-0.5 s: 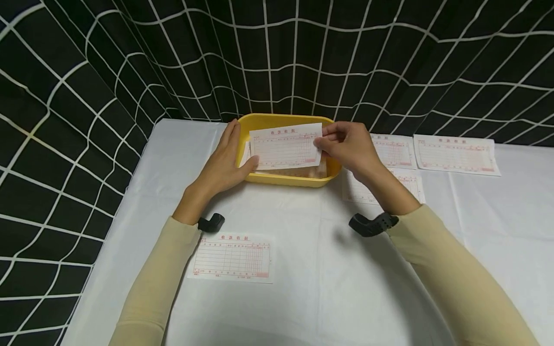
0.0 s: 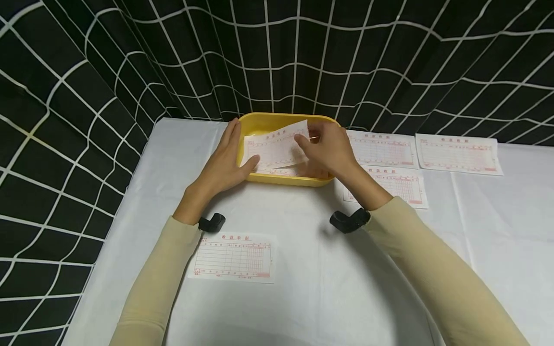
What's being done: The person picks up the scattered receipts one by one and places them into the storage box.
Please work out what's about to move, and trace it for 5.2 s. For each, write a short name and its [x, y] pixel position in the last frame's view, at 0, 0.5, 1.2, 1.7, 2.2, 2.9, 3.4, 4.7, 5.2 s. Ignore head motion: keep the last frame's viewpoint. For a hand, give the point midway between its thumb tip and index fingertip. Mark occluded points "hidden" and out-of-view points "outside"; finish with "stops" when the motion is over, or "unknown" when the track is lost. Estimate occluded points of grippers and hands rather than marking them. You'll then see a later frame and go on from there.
white receipt with red print: [232, 258] [232, 258] [232, 258] [232, 258] [232, 258] [234, 258] [245, 261] [289, 225] [308, 162]
right hand: [311, 142] [305, 151] [279, 231] [273, 245] [273, 245] [279, 252] [290, 250] [335, 214] [354, 160]

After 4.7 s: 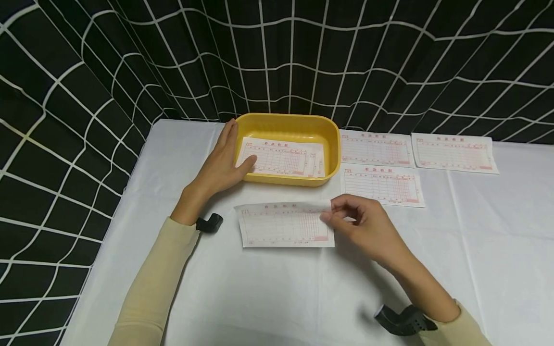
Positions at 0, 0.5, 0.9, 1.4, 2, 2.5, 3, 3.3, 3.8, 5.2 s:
white receipt with red print: [287, 225] [304, 162] [301, 143] [289, 155] [287, 159] stops
right hand: [331, 213] [350, 159] [340, 142] [334, 147] [356, 146] [373, 150] [399, 163] [408, 171] [409, 176] [416, 180]

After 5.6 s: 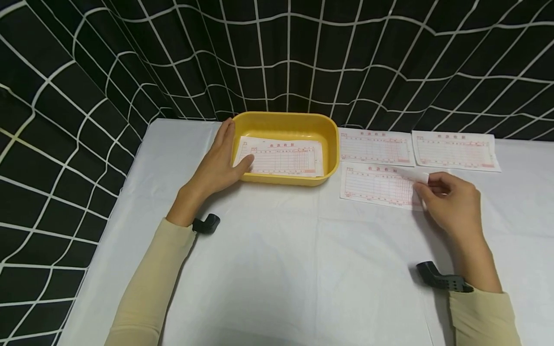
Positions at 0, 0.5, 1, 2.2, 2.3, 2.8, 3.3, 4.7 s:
white receipt with red print: [383, 185] [389, 192] [393, 164] [285, 142] [278, 144] [271, 152] [273, 157] [273, 157]
right hand: [420, 182] [425, 188] [434, 167] [326, 138] [320, 139] [306, 143] [322, 135] [395, 143]

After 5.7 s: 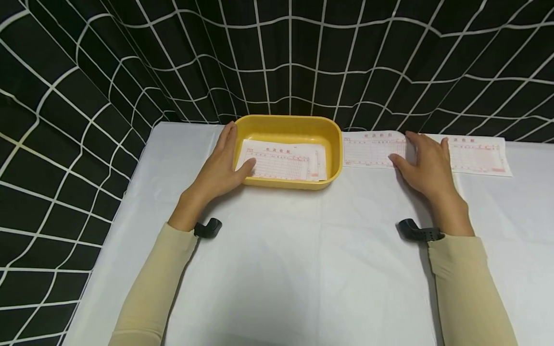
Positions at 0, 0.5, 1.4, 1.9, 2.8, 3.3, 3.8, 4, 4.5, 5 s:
white receipt with red print: [376, 149] [378, 149] [386, 152] [396, 144] [352, 133] [309, 143] [287, 142] [280, 143] [280, 161] [280, 161]
right hand: [401, 147] [406, 147] [418, 151] [432, 145] [392, 140] [349, 141] [329, 136] [319, 133] [341, 132] [385, 137]

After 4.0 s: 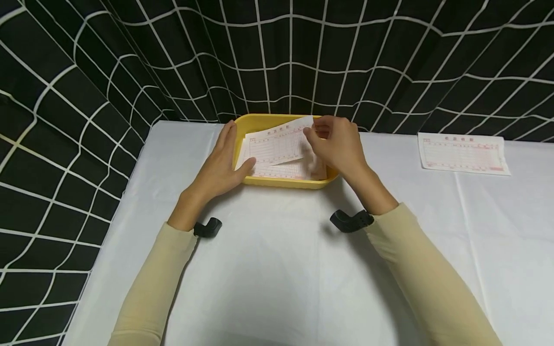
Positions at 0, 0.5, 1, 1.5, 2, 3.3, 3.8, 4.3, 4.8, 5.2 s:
white receipt with red print: [280, 142] [283, 159] stops
white receipt with red print: [463, 154] [463, 154] [463, 154] [463, 154] [463, 154] [469, 151] [472, 153] [470, 158] [461, 159] [446, 158]
right hand: [319, 132] [341, 131] [385, 136] [423, 138] [470, 141] [487, 148] [491, 155] [493, 161] [491, 164] [480, 164]

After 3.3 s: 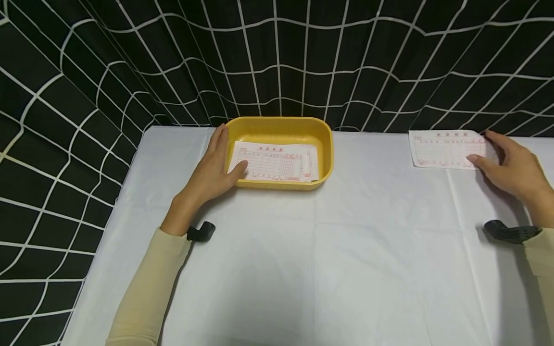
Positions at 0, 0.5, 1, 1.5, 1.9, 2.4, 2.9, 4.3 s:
white receipt with red print: [451, 150] [456, 151] [455, 156] [445, 158] [429, 157] [374, 149] [313, 151] [284, 161]
right hand: [478, 144] [482, 152] [483, 157] [481, 160] [469, 161] [415, 151] [357, 146] [360, 139]

